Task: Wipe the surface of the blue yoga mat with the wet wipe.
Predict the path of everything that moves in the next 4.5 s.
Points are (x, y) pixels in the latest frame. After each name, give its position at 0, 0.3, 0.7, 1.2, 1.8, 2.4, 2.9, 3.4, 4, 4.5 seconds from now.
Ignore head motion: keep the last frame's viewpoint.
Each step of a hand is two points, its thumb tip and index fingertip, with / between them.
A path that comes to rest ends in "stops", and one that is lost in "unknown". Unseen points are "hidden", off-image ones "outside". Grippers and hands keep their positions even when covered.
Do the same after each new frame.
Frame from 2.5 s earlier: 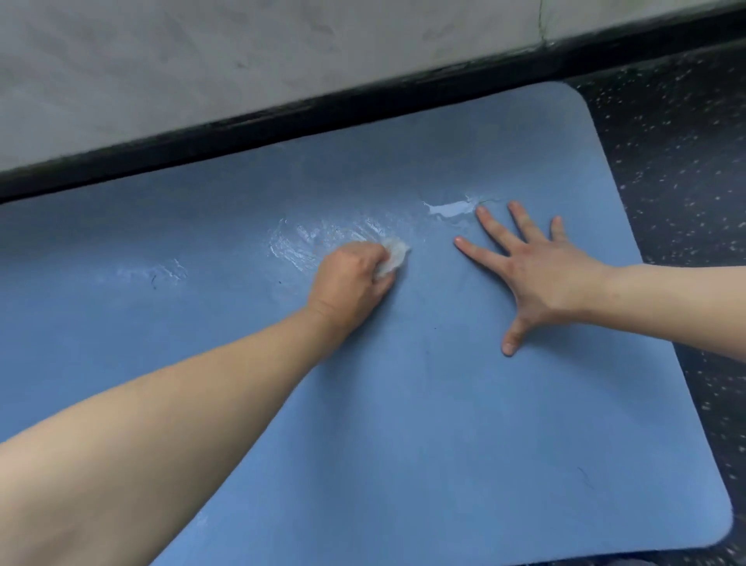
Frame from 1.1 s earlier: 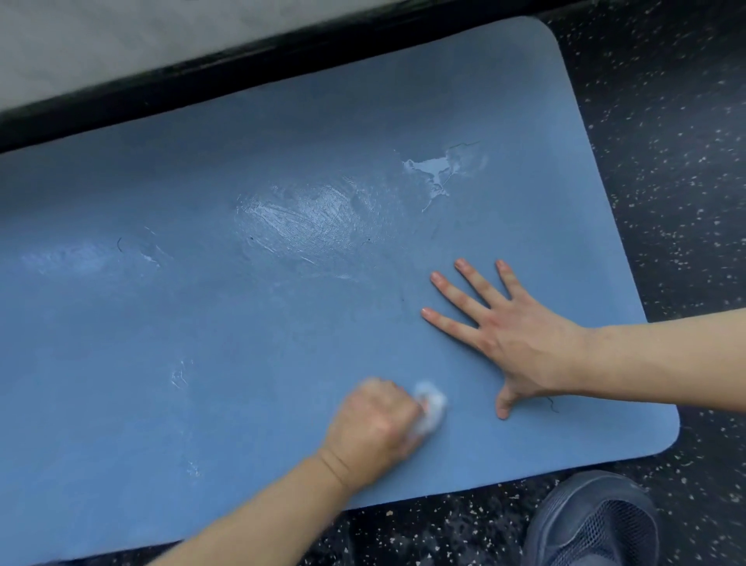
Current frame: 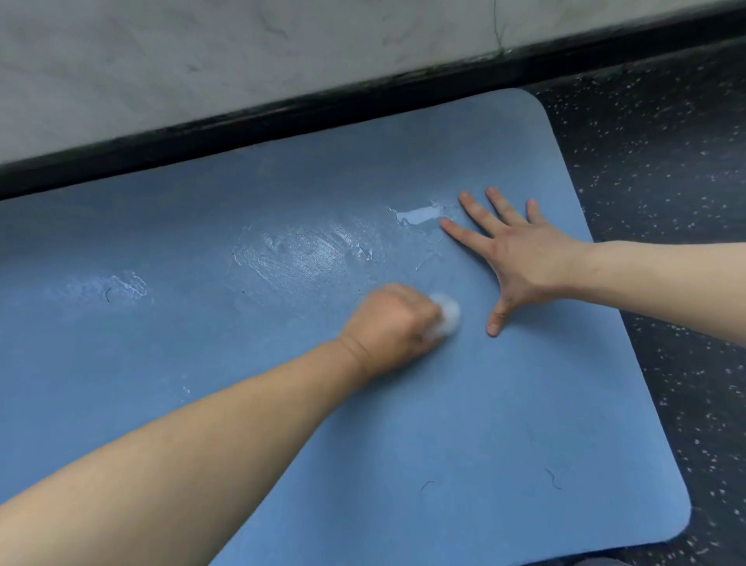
white wet wipe: (444, 315) (377, 217) (372, 188) (404, 188) (425, 164) (421, 199) (469, 324) (456, 319) (488, 461) (533, 447)
left hand: (444, 317)/(419, 321) (378, 223)/(358, 240) (370, 199)/(357, 210) (398, 198)/(380, 202) (424, 170)/(407, 176) (418, 210)/(401, 210) (461, 330)/(443, 323) (454, 321)/(433, 328) (487, 452)/(465, 460) (529, 438)/(521, 438)
right hand: (481, 344)/(439, 208) (481, 340)/(438, 208) (458, 278)/(436, 157) (459, 274)/(438, 156) (460, 274)/(439, 157) (490, 351)/(469, 214) (498, 354)/(471, 222) (553, 456)/(493, 314) (552, 455)/(494, 315) (561, 393)/(507, 260)

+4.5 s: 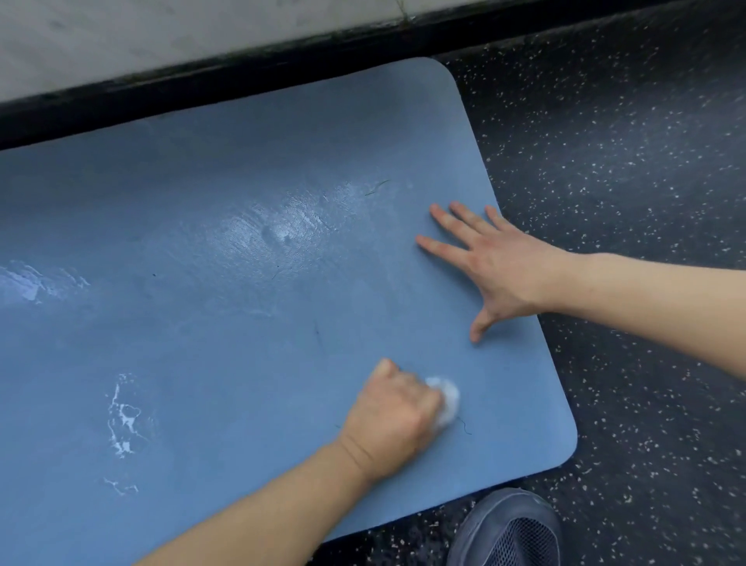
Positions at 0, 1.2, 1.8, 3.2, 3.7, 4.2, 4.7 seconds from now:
white wet wipe: (444, 400) (429, 283) (324, 122) (329, 96) (404, 118) (359, 85) (433, 207)
left hand: (441, 393)/(434, 394) (416, 289)/(408, 284) (317, 126)/(309, 130) (324, 117)/(326, 101) (401, 116)/(396, 130) (358, 75)/(348, 111) (425, 215)/(430, 212)
right hand: (467, 349)/(417, 228) (430, 263)/(390, 145) (421, 220)/(405, 102) (428, 207)/(411, 90) (428, 211)/(411, 90) (435, 232)/(444, 105) (438, 241)/(440, 115)

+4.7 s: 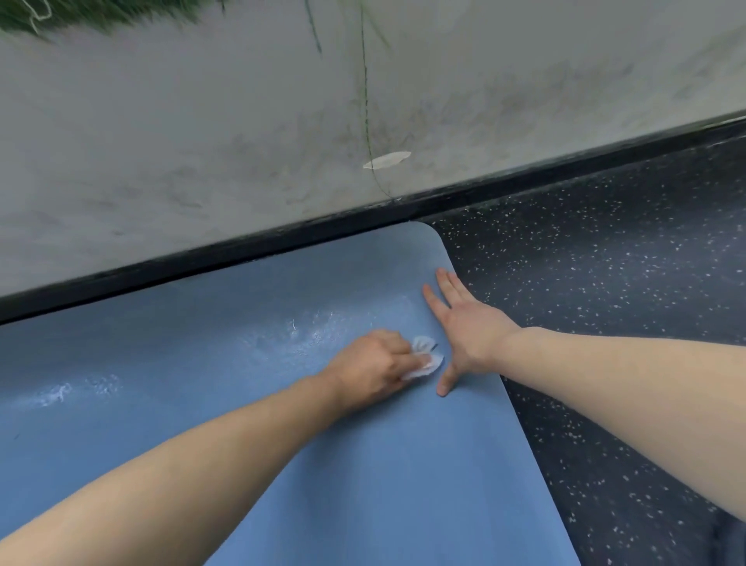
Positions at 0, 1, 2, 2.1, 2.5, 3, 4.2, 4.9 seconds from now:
white wet wipe: (424, 357) (441, 457) (450, 525) outside outside outside (531, 488) (468, 399)
left hand: (417, 366)/(422, 361) (439, 467)/(453, 454) (441, 537)/(455, 515) outside outside outside (529, 497)/(532, 481) (472, 401)/(468, 401)
right hand: (431, 394)/(426, 275) (459, 474)/(433, 336) outside/(477, 464) outside/(477, 464) outside/(485, 485) (529, 494)/(532, 459) (501, 414)/(488, 419) (521, 448)/(455, 334)

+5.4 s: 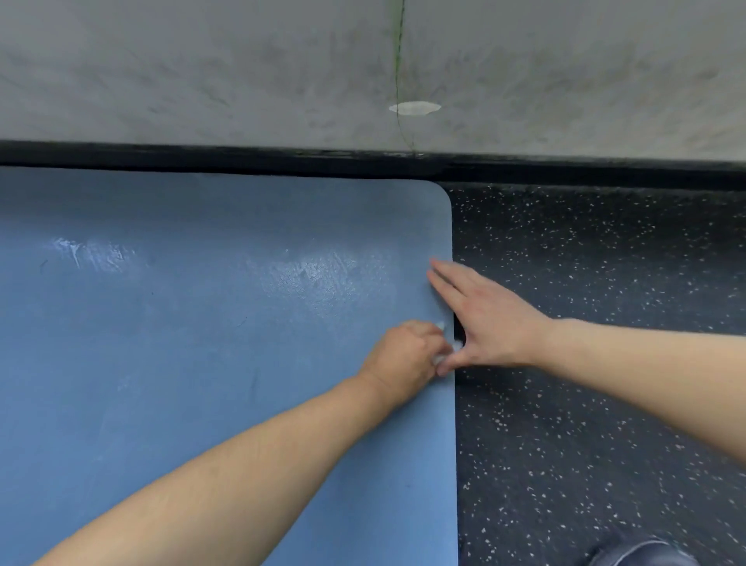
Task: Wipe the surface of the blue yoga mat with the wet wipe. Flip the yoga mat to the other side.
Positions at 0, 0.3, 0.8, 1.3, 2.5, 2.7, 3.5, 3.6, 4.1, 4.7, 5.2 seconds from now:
white wet wipe: (448, 349) (436, 300) (411, 212) (446, 190) (358, 235) (359, 248) (315, 221) (298, 228) (223, 252) outside hidden
left hand: (443, 359)/(442, 357) (429, 306)/(435, 303) (405, 217)/(406, 220) (441, 199)/(443, 205) (352, 241)/(355, 240) (357, 256)/(358, 255) (320, 225)/(320, 221) (308, 226)/(309, 220) (220, 237)/(216, 217) outside unknown
right hand: (429, 373)/(433, 267) (431, 350)/(432, 238) (425, 319)/(443, 212) (424, 284)/(443, 185) (423, 289)/(445, 189) (424, 289)/(445, 189) (303, 236)/(303, 217) (303, 237)/(294, 239) (228, 245)/(228, 250) outside unknown

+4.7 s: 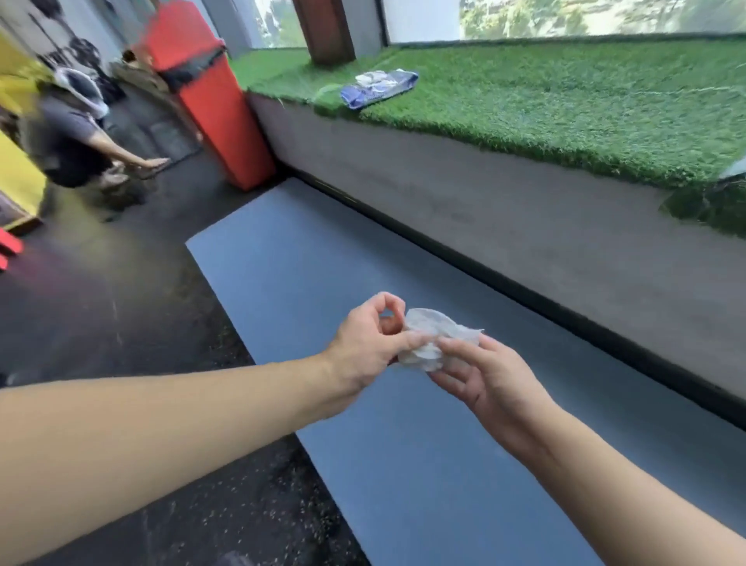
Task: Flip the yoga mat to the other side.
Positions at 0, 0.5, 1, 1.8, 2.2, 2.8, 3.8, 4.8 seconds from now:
white wet wipe: (432, 337) (156, 350) (76, 370) (156, 438) hidden hidden hidden hidden
blue yoga mat with dark underside: (402, 391) (402, 391) (402, 391) (402, 391) (402, 391) (402, 391) (355, 329) (333, 315)
left hand: (431, 340)/(402, 326) (157, 360)/(156, 337) (82, 380)/(76, 360) (169, 420)/(169, 405) (270, 384)/(283, 352) (283, 407)/(303, 373) (297, 354)/(323, 348) (257, 333)/(287, 328)
right hand: (439, 343)/(429, 335) (171, 337)/(178, 335) (95, 367)/(103, 360) (187, 417)/(202, 410) (266, 396)/(301, 351) (289, 421)/(329, 372) (317, 374)/(343, 362) (297, 365)/(318, 357)

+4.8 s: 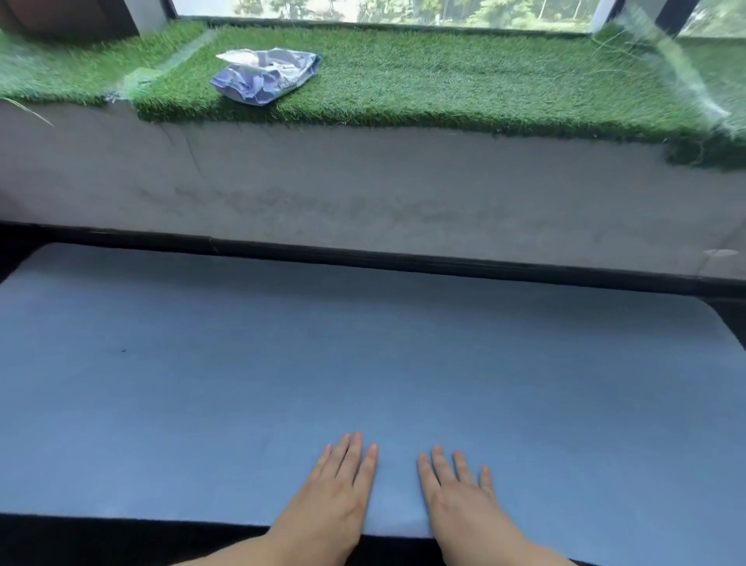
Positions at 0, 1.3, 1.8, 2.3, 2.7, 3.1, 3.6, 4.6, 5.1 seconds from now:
blue yoga mat with dark underside: (373, 397) hidden hidden (456, 285) (411, 273) (376, 250) hidden hidden hidden

